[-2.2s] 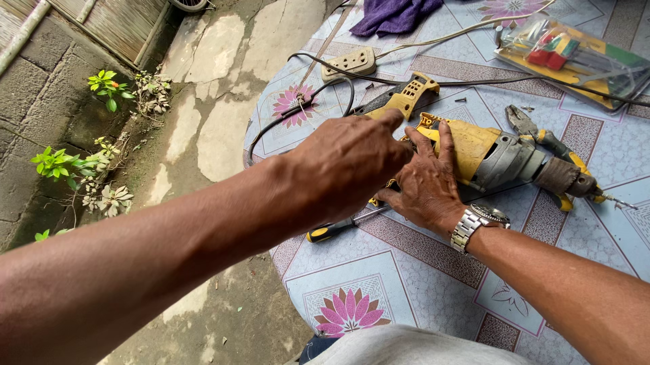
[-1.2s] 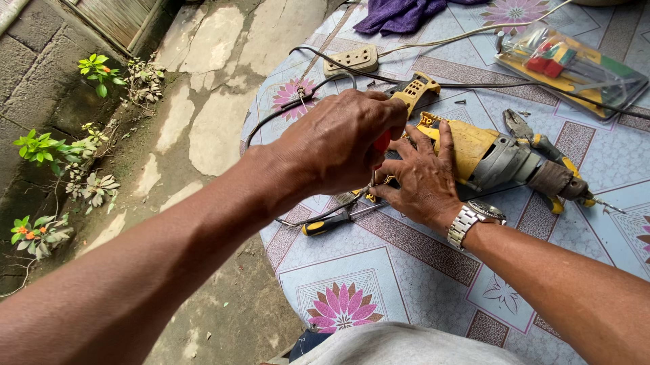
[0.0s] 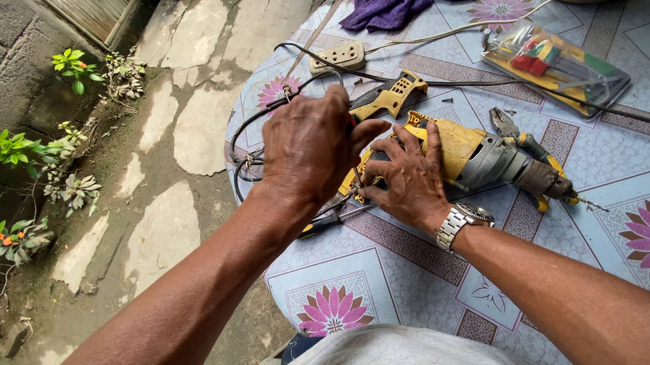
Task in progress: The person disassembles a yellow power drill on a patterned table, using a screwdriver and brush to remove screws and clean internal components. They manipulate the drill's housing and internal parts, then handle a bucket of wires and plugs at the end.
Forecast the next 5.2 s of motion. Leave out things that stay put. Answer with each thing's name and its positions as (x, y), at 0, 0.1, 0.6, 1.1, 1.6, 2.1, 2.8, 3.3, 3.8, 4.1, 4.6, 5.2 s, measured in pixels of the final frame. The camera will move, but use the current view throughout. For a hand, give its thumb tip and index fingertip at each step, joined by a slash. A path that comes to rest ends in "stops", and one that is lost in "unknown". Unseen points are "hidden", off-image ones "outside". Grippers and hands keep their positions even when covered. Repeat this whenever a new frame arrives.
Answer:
red-handled screwdriver: (353, 152) (355, 157) (359, 121) (367, 139) (359, 135) (342, 140) (346, 157) (342, 154) hidden hidden hidden hidden
left hand: (387, 125)/(338, 126) (385, 125)/(336, 125) (380, 135)/(349, 124) (399, 152)/(370, 120) (363, 147)/(357, 133) (366, 151)/(342, 109) (354, 176)/(342, 135) (349, 167)/(339, 126) (351, 164)/(335, 141) (359, 165)/(344, 137) (375, 142)/(344, 128) (379, 160)/(353, 124)
right hand: (361, 194)/(370, 187) (360, 194)/(369, 187) (361, 193)/(370, 187) (360, 192)/(365, 170) (364, 198)/(371, 193) (365, 204)/(368, 193) (371, 212)/(363, 195) (373, 217)/(357, 194) (380, 219)/(361, 195) (379, 221)/(358, 191) (380, 221)/(366, 194) (368, 222)/(358, 159)

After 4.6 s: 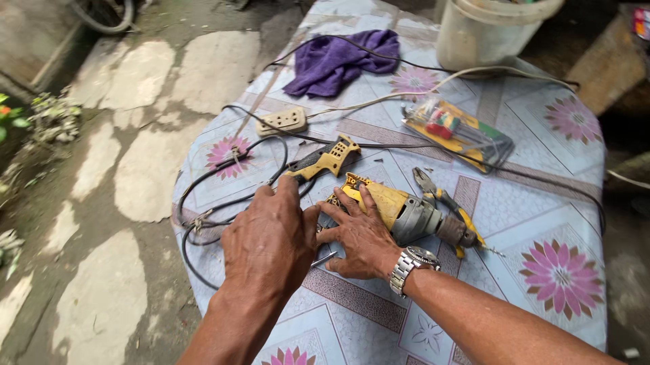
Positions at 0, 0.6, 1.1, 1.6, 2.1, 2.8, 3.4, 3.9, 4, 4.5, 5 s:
red-handled screwdriver: hidden hidden hidden (318, 218) (327, 262) (407, 283) (431, 285) stops
yellow power drill: (391, 209) (388, 206) (386, 204) (386, 200) (384, 207) (402, 221) stops
left hand: (315, 211)/(288, 197) (321, 224)/(297, 193) (324, 205)/(298, 196) (346, 213)/(315, 206) (303, 262)/(295, 262) (401, 287)/(382, 284) (508, 196)/(497, 192) (505, 163)/(497, 167) (512, 152)/(501, 154) (505, 126)/(499, 132) (499, 104)/(494, 111)
right hand: (328, 270)/(315, 245) (318, 271)/(307, 211) (322, 275)/(310, 206) (320, 267)/(305, 214) (341, 272)/(321, 241) (447, 247)/(426, 232) (490, 183)/(475, 184) (496, 153)/(483, 156) (497, 149)/(484, 155) (499, 123)/(484, 135) (497, 100)/(478, 119)

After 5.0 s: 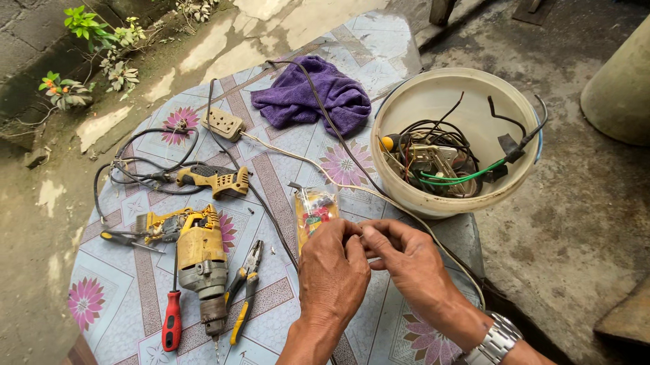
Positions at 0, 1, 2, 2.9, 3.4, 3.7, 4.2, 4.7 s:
white plastic bucket: (453, 142) (457, 140) (441, 156) (444, 152) (444, 150) (447, 151) (443, 147) (438, 141)
bundle of wires and plugs: (435, 160) (435, 160) (436, 158) (431, 156) (428, 156) (429, 157) (426, 160) (420, 157)
left hand: (354, 235)/(355, 237) (378, 172)/(370, 176) (373, 193)/(364, 173) (423, 201)/(396, 208) (395, 161)/(405, 171) (386, 154)/(398, 161) (398, 162)/(412, 174) (386, 180)/(370, 159)
right hand: (369, 229)/(358, 230) (434, 187)/(404, 201) (420, 219)/(397, 230) (426, 224)/(399, 229) (428, 214)/(401, 223) (429, 218)/(399, 221) (431, 210)/(405, 217) (431, 185)/(400, 196)

